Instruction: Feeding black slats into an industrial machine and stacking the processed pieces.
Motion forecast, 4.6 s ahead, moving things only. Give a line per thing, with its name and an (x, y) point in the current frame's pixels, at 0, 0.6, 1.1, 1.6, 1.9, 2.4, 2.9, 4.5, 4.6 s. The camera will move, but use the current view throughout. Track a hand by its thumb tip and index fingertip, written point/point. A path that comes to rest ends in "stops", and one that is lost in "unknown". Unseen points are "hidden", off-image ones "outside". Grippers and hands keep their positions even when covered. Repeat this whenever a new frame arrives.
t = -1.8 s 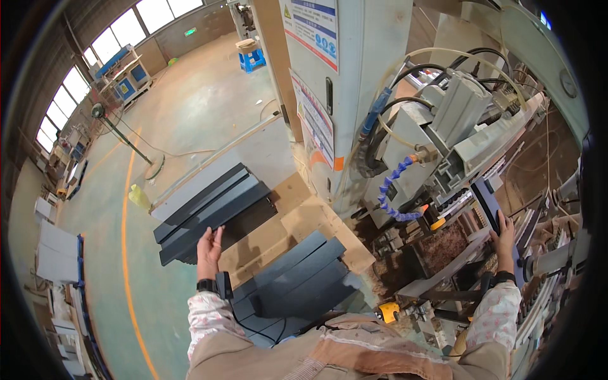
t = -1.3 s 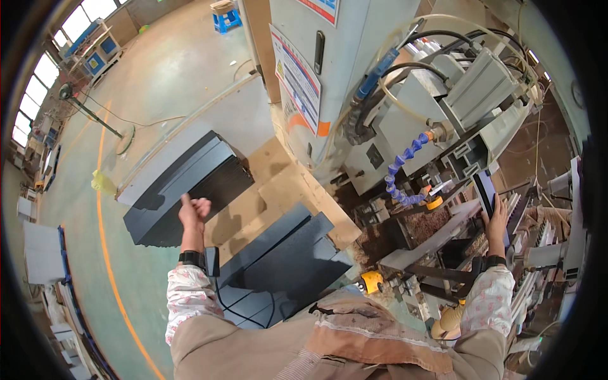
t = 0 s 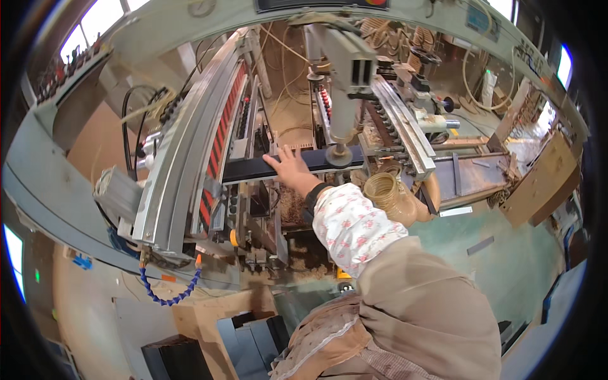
black slat: (295, 163) (322, 156) (322, 156) (322, 156) (322, 156) (322, 156) (322, 156) outside outside
black slat: hidden (233, 326) (241, 316) (278, 249) (319, 207) (310, 176) (299, 176) (293, 156) (293, 156)
left hand: outside (195, 353)/(161, 331) (214, 332)/(188, 319) (225, 335)/(221, 325) (236, 329)/(233, 318) (257, 302)/(258, 292) (294, 219)/(298, 216) outside outside
right hand: (275, 179)/(266, 156) (275, 324)/(240, 307) (287, 320)/(261, 306) (301, 264)/(279, 241) (321, 223)/(307, 204) (302, 187)/(294, 172) (286, 191)/(270, 175) (297, 161)/(285, 141) (297, 161)/(285, 141)

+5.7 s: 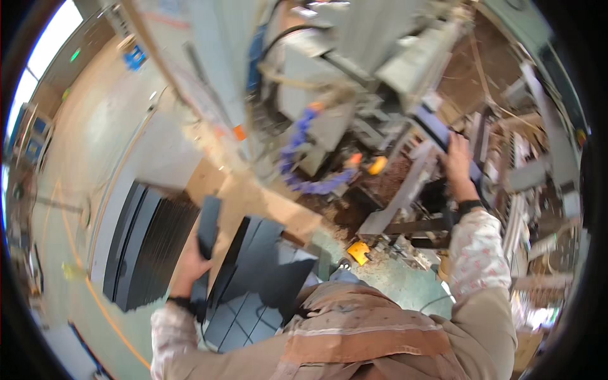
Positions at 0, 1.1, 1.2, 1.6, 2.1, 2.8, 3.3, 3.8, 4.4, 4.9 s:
black slat: (454, 150) (446, 154) (446, 154) (446, 154) (446, 154) (446, 154) (418, 183) (271, 254) (138, 243) (138, 243)
black slat: (204, 252) (398, 250) (399, 241) (441, 221) (461, 198) (451, 153) (445, 171) (446, 140) (454, 142) (458, 145)
black slat: hidden hidden hidden hidden hidden hidden hidden hidden (229, 269) (237, 255)
left hand: (213, 262)/(192, 231) (402, 260)/(366, 198) (391, 251)/(361, 196) (294, 265)/(287, 249) (314, 260)/(310, 244) (342, 244)/(339, 231) (434, 188)/(432, 188) (261, 263)/(270, 257) (134, 257)/(142, 256) (240, 242)/(231, 231)
right hand: (442, 153)/(451, 132) (399, 281)/(388, 235) (406, 274)/(398, 229) (443, 241)/(437, 208) (456, 216)/(464, 193) (444, 159)/(449, 140) (440, 182)/(441, 158) (443, 153)/(444, 128) (445, 153)/(453, 128) (448, 154)/(456, 130)

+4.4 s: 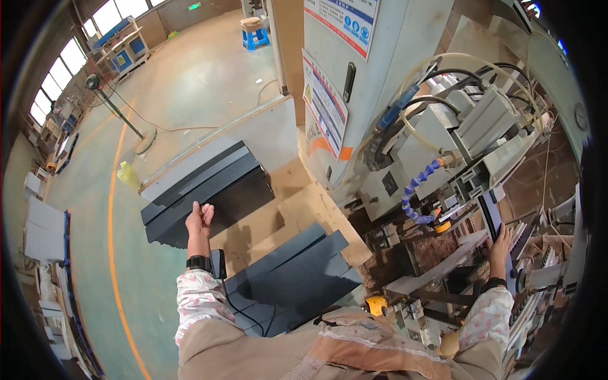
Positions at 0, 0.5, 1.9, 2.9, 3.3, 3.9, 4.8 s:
black slat: (501, 236) (503, 241) (492, 241) (492, 239) (492, 239) (492, 239) (452, 267)
black slat: (274, 258) (286, 251) (387, 334) (471, 316) (482, 309) (502, 266) (504, 249)
left hand: (193, 202)/(201, 205) (296, 242)/(291, 229) (330, 327)/(320, 234) (362, 279)/(361, 268) (360, 278)/(359, 266) (406, 273)/(408, 267) (455, 282)/(453, 287)
right hand: (491, 242)/(505, 223) (493, 244)/(506, 225) (477, 232)/(495, 219) (445, 312)/(462, 284) (460, 301)/(475, 282) (484, 263)/(495, 249) (489, 246)/(498, 228)

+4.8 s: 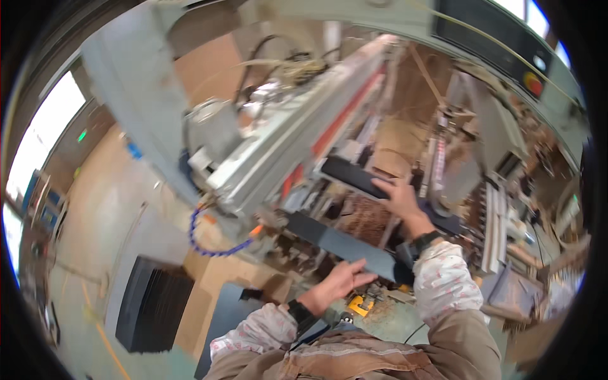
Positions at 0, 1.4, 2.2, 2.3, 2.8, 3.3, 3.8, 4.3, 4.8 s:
black slat: (350, 249) (127, 294) (127, 294) (127, 294) hidden hidden hidden hidden hidden
black slat: (391, 195) (398, 182) (401, 189) (395, 185) (390, 192) stops
black slat: hidden (214, 326) (216, 317) (203, 312) (222, 314) (278, 317) (321, 295) (378, 256) (397, 211)
left hand: (363, 259)/(370, 263) (137, 295)/(146, 298) (224, 318)/(213, 306) (213, 311)/(201, 296) (147, 308)/(126, 285) (213, 305)/(202, 262) (241, 299)/(244, 280) (231, 309)/(236, 300) (275, 297)/(280, 291)
right hand: (380, 201)/(375, 180) (388, 187)/(389, 165) (385, 192)/(386, 168) (381, 194)/(382, 169) (362, 193)/(371, 170) (293, 328)/(271, 289) (324, 310)/(314, 278) (368, 274)/(373, 241) (390, 227)/(391, 207)

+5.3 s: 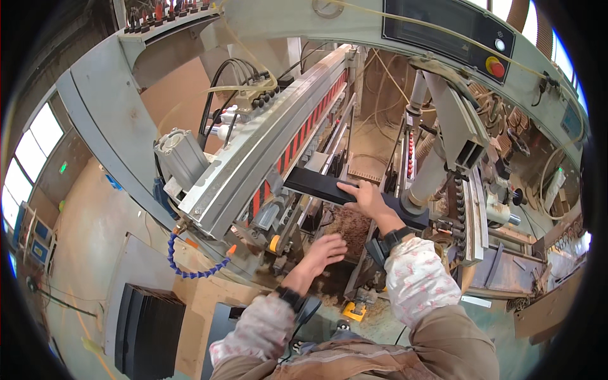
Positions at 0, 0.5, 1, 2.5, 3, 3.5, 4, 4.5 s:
black slat: (337, 241) (309, 288) (138, 338) (134, 330) (134, 330) (134, 330) (134, 330) hidden
black slat: (356, 196) (354, 195) (356, 186) (359, 198) (349, 188) (366, 188) (372, 195) (356, 200)
black slat: hidden hidden (218, 348) (218, 348) (218, 348) (223, 339) (208, 340) (132, 349)
left hand: (337, 239)/(340, 237) (318, 291)/(324, 291) (139, 343)/(141, 342) (220, 257)/(218, 252) (205, 317)/(199, 306) (226, 343)/(218, 336) (214, 343)/(200, 324) (134, 363)/(108, 324)
right hand: (347, 207)/(339, 186) (363, 206)/(352, 183) (365, 198)/(354, 175) (344, 205)/(339, 184) (356, 200)/(348, 179) (369, 195)/(358, 175) (366, 201)/(357, 179) (320, 214)/(323, 196)

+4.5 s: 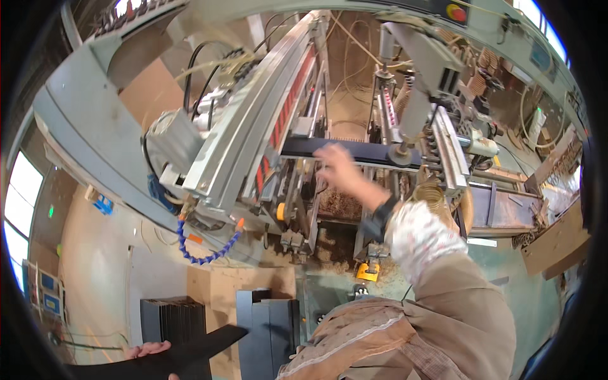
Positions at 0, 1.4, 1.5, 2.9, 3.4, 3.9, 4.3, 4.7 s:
black slat: (350, 152) hidden hidden (153, 350) (151, 348) (151, 348) (151, 348) hidden
black slat: (166, 361) (356, 150) (357, 151) (353, 144) (359, 144) (376, 143) (349, 148) (351, 151)
black slat: hidden hidden hidden (247, 339) (247, 339) (253, 330) (203, 337) (193, 346)
left hand: (173, 376)/(134, 342) (327, 225)/(329, 222) (330, 215)/(332, 212) (154, 360)/(158, 357) (216, 329)/(218, 329) (261, 337)/(247, 329) (214, 339)/(194, 331) (175, 365)/(143, 346)
right hand: (318, 173)/(317, 155) (339, 163)/(329, 145) (340, 167)/(329, 148) (354, 151)/(343, 131) (355, 149)/(345, 129) (363, 147)/(354, 127) (349, 157)/(340, 136) (333, 163)/(332, 138)

